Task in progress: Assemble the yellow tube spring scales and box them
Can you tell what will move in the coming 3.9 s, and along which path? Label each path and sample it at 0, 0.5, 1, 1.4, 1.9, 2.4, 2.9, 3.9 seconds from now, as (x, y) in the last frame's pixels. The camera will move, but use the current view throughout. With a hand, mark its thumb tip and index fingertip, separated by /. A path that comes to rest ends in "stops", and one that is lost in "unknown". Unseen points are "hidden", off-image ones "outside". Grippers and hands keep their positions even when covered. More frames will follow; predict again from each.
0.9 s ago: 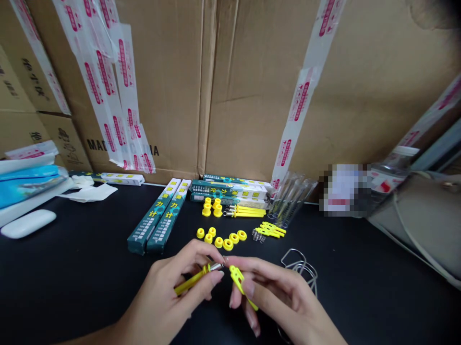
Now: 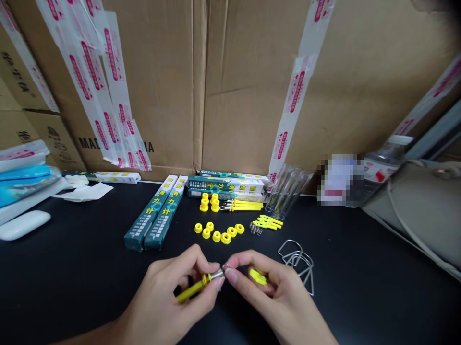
yellow plunger rod with spring and hook: (187, 293) (192, 295) (192, 293) (188, 316) (190, 315) (186, 322) (186, 311) (186, 309)
flat yellow slotted hanger piece: (258, 277) (256, 285) (260, 291) (260, 286) (262, 270) stops
left hand: (220, 277)/(207, 289) (221, 275)/(210, 288) (227, 273)/(222, 278) (227, 269)/(227, 295) (230, 275)/(222, 269) (220, 272)/(221, 271) (217, 266)/(221, 264) (217, 267)/(219, 267)
right hand: (223, 268)/(223, 277) (228, 271)/(228, 281) (228, 274)/(230, 280) (231, 271)/(229, 282) (226, 258)/(228, 281) (228, 265)/(218, 267) (230, 266)/(219, 262) (230, 269)/(219, 264)

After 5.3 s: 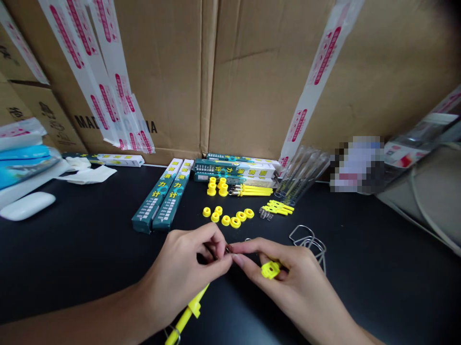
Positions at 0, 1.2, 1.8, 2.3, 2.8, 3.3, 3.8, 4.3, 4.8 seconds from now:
yellow plunger rod with spring and hook: (200, 294) (196, 313) (199, 298) (195, 291) (190, 300) (200, 296) stops
flat yellow slotted hanger piece: (271, 270) (267, 280) (271, 267) (274, 261) (278, 257) (277, 266) (254, 255) (251, 268) (246, 270)
left hand: (226, 256)/(218, 264) (221, 269)/(232, 261) (237, 264)/(235, 243) (241, 259)/(232, 243) (230, 253)/(236, 255) (226, 256)/(233, 258) (225, 256)/(226, 258) (221, 258)/(223, 260) (220, 257)/(223, 258)
right hand: (231, 257)/(224, 251) (241, 261)/(237, 266) (236, 257)/(238, 263) (237, 251)/(239, 264) (239, 242)/(235, 263) (238, 253)/(235, 268) (250, 257)/(234, 237) (248, 267)/(244, 270) (247, 267)/(241, 276)

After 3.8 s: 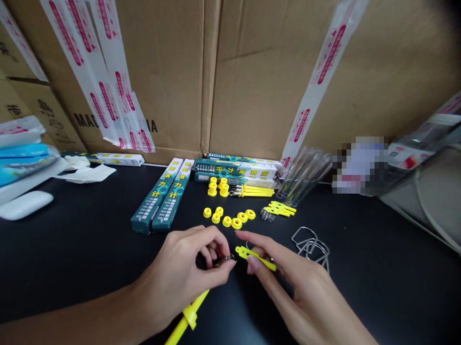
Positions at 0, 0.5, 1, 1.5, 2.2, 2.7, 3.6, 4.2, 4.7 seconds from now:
flat yellow slotted hanger piece: (256, 258) (253, 271) (248, 274) (245, 271) (241, 260) (247, 249) (267, 263) (252, 257) (248, 259)
left hand: (226, 258)/(227, 260) (221, 260)/(224, 262) (221, 259)/(223, 260) (219, 260)/(224, 259) (222, 265)/(213, 256) (227, 260)/(221, 255) (226, 254)/(231, 252) (222, 251)/(225, 254) (219, 251)/(224, 253)
right hand: (252, 260)/(236, 239) (250, 270)/(246, 273) (248, 270)/(243, 280) (236, 265)/(239, 283) (227, 258)/(228, 267) (245, 245)/(235, 240) (237, 257)/(228, 255) (249, 251)/(231, 238) (241, 257)/(237, 262)

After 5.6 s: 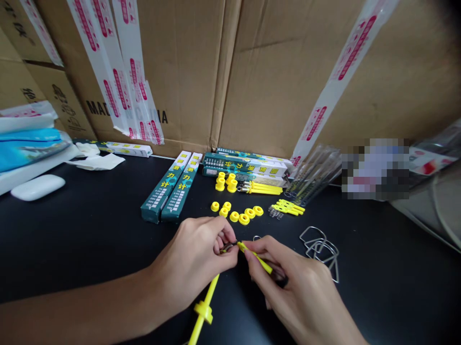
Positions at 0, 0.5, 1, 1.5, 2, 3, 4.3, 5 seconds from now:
yellow plunger rod with spring and hook: (211, 290) (211, 290) (211, 289) (211, 290) (209, 291) (201, 291) (189, 297) (192, 293)
flat yellow slotted hanger piece: (256, 259) (256, 257) (254, 258) (252, 257) (251, 255) (251, 252) (247, 241) (249, 242)
left hand: (227, 248)/(231, 248) (227, 247)/(231, 249) (227, 246)/(230, 249) (227, 246)/(231, 248) (228, 254)/(225, 247) (232, 256)/(226, 251) (239, 226)/(223, 260) (238, 220)/(220, 256)
right hand: (248, 251)/(244, 262) (247, 248)/(245, 262) (245, 249)/(242, 262) (245, 247)/(243, 266) (242, 248)/(237, 260) (239, 246)/(240, 266) (252, 249)/(256, 270) (248, 240)/(244, 243)

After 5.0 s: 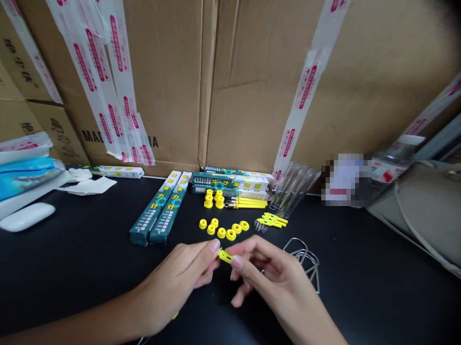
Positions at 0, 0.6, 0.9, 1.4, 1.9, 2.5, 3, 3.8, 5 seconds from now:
yellow plunger rod with spring and hook: (176, 315) (179, 317) (199, 285) (193, 300) (186, 304) (234, 260) (240, 252) (202, 320) (205, 320)
flat yellow slotted hanger piece: (230, 260) (237, 263) (242, 251) (240, 248) (234, 252) (274, 211) (284, 205) (230, 247) (228, 245)
left hand: (220, 239)/(205, 275) (224, 241)/(204, 278) (221, 242)/(221, 281) (230, 255)/(234, 284) (235, 259)/(233, 280) (241, 302)/(243, 272) (230, 301)/(238, 253) (235, 254)/(232, 261) (232, 255)/(226, 266)
right hand: (228, 257)/(227, 261) (224, 262)/(214, 266) (234, 252)/(231, 255) (244, 241)/(235, 238) (238, 247)/(238, 247) (285, 204)/(277, 200) (292, 198)/(287, 191) (237, 244)/(230, 237) (257, 230)/(249, 228)

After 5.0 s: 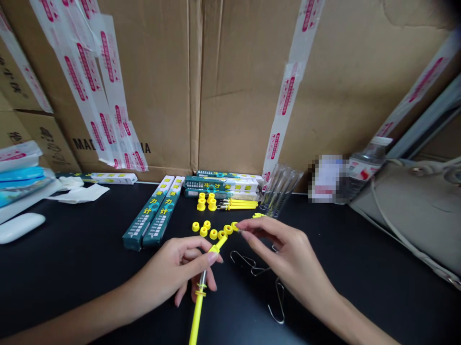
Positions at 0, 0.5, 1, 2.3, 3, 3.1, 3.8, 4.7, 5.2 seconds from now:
yellow plunger rod with spring and hook: (197, 317) (192, 322) (187, 321) (190, 316) (192, 321) (192, 322) (200, 313) (196, 313) (199, 292)
flat yellow slotted hanger piece: (218, 245) (221, 255) (221, 257) (211, 243) (218, 250) (218, 250) (216, 241) (206, 235) (195, 217)
clear plastic scale tube: hidden hidden hidden (312, 185) (267, 211) (260, 214) (238, 214) (210, 206) (193, 208)
left hand: (222, 255)/(218, 266) (225, 263)/(219, 274) (225, 264)/(218, 279) (218, 245)/(215, 257) (224, 262)/(220, 267) (222, 262)/(220, 268) (222, 257)/(216, 267) (214, 244)/(221, 248) (207, 230)/(212, 233)
right hand: (245, 230)/(238, 229) (230, 247)/(224, 245) (223, 256)/(220, 243) (315, 182)/(311, 182) (271, 209)/(264, 204) (263, 213)/(256, 207) (231, 233)/(226, 227) unknown

